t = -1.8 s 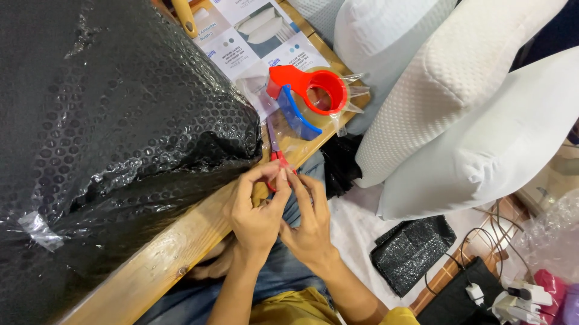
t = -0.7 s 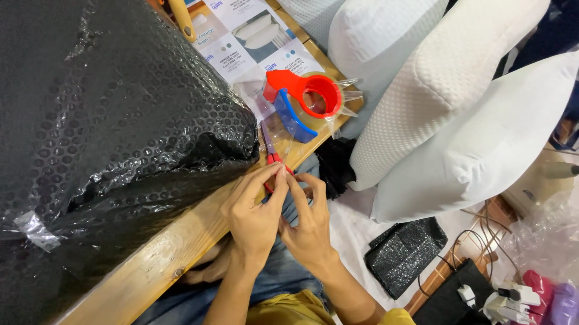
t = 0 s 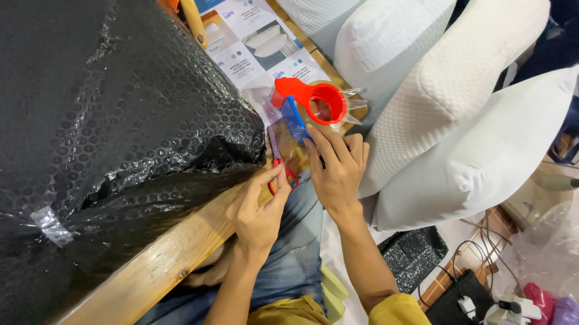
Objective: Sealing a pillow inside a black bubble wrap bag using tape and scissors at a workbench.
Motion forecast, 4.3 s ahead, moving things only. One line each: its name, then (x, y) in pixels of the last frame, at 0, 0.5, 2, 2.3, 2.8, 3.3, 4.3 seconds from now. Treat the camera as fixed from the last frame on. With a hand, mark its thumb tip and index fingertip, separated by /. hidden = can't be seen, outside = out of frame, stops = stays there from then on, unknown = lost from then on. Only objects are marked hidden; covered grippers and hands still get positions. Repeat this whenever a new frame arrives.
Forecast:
red-handled scissors: (278, 162) (278, 162) (278, 162) (278, 162) (319, 203) (311, 191) (305, 189)
small strip of clear tape: (284, 163) (272, 172) (271, 178) (270, 179) (274, 177) (280, 170) (282, 169)
left hand: (280, 169)/(281, 169) (268, 172)/(268, 172) (266, 177)/(267, 174) (263, 180)/(263, 171) (267, 181)/(267, 170) (269, 175)/(275, 164) (273, 176)/(279, 163)
right hand: (308, 136)/(308, 127) (311, 134)/(308, 131) (318, 153)/(319, 150) (287, 183)/(298, 179) (320, 216)/(328, 212) (321, 208)/(310, 198) (317, 207)/(308, 197)

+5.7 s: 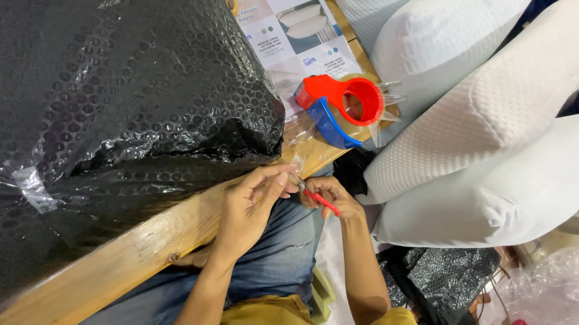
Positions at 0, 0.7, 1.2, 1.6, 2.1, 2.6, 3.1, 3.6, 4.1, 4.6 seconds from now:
small strip of clear tape: (296, 172) (297, 176) (292, 177) (291, 179) (290, 180) stops
left hand: (284, 178)/(293, 166) (285, 176)/(294, 169) (285, 178)/(292, 173) (283, 182)/(285, 173) stops
right hand: (322, 218)/(314, 203) (322, 228)/(304, 197) (330, 227)/(308, 202) (327, 225)/(309, 205) (330, 223)/(311, 206) (331, 219)/(305, 203) (325, 221)/(308, 206) (316, 218)/(315, 205) (309, 212)/(317, 203) (321, 225)/(311, 205)

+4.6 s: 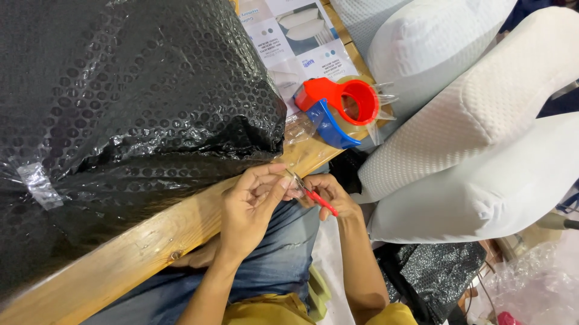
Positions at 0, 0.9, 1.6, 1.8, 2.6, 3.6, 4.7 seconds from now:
red-handled scissors: (310, 193) (308, 194) (297, 207) (277, 213) (246, 206) stops
small strip of clear tape: (293, 181) (295, 187) (265, 229) (268, 228) (275, 194) (326, 227) (370, 81)
left hand: (287, 182)/(285, 166) (289, 190)/(284, 166) (251, 222)/(243, 216) (252, 221)/(249, 217) (256, 198)/(256, 186) (322, 228)/(314, 221) (266, 230)/(251, 220)
right hand: (322, 221)/(311, 202) (315, 218)/(312, 204) (311, 215)/(323, 212) (293, 215)/(316, 211) (277, 196)/(279, 192) (333, 245)/(332, 237) (368, 81)/(376, 73)

